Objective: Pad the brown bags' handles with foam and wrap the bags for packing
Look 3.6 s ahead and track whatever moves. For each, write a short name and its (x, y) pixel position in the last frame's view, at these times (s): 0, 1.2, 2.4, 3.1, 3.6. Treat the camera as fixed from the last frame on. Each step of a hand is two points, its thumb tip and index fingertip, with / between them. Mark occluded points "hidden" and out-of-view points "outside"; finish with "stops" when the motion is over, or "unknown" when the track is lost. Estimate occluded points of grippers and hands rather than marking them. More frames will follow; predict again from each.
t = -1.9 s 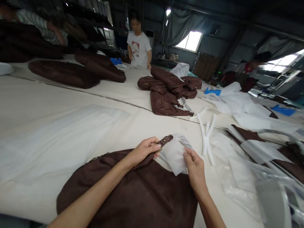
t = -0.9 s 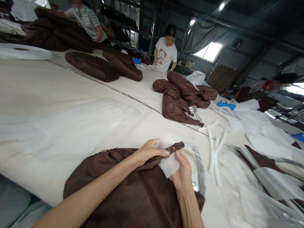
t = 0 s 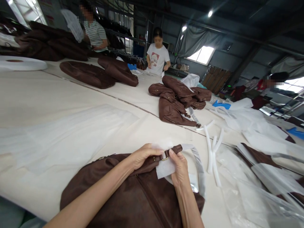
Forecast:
small white foam piece: (165, 162) (167, 158) (169, 158) (170, 159) (169, 161)
left hand: (164, 150)/(164, 153) (170, 157)/(168, 158) (168, 148)/(167, 157) (170, 162)/(167, 159) (167, 165)/(169, 157)
right hand: (171, 151)/(170, 148) (176, 165)/(174, 164) (174, 157)/(178, 161) (175, 158)/(179, 159) (176, 160)/(170, 160)

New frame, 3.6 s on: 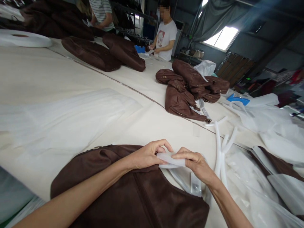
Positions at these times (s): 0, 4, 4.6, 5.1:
brown leather handbag: (131, 193) (177, 193) (139, 195) (139, 196)
small white foam piece: (171, 160) (176, 156) (180, 161) (180, 160)
piece of clear tape: hidden outside (177, 163) hidden
left hand: (168, 165)/(171, 156) (186, 161)/(175, 164) (183, 164)/(175, 167) (182, 163)/(176, 168)
right hand: (179, 161)/(172, 159) outside (179, 164)/(177, 173) (180, 166)/(176, 174)

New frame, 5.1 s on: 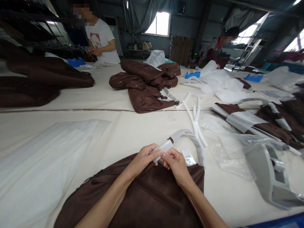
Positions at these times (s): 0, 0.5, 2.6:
brown leather handbag: (140, 199) (141, 195) (162, 176)
small white foam piece: (163, 149) (160, 148) (136, 125)
left hand: (162, 150)/(162, 157) (160, 148)/(163, 151) (117, 122)/(119, 119)
right hand: (162, 153)/(165, 160) (160, 152)/(161, 156) (205, 128)/(203, 122)

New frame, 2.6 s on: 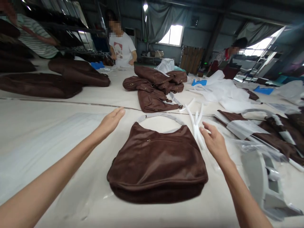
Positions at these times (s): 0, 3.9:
left hand: (127, 113)/(129, 112) outside
right hand: (200, 128)/(200, 122) outside

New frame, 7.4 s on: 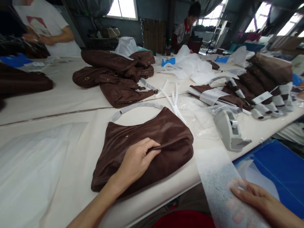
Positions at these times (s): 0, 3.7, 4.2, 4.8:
brown leather handbag: (143, 149) hidden hidden (129, 131)
long white wrapping strip: (223, 190) (131, 96) (159, 199) (159, 199)
left hand: (159, 149)/(161, 150) (128, 88)/(126, 93) unknown

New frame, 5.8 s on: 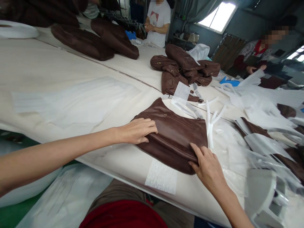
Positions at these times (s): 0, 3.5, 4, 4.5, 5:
brown leather handbag: (171, 136) (173, 133) (172, 131) (172, 128) (169, 128)
wide white foam sheet: hidden (158, 134) (184, 161) (178, 163) (170, 161)
left hand: (149, 134)/(154, 135) (149, 166)/(163, 168) (164, 168)/(179, 169) (152, 153)/(163, 151) (151, 147)/(148, 129)
right hand: (195, 158)/(189, 147) (179, 140)/(176, 139) unknown

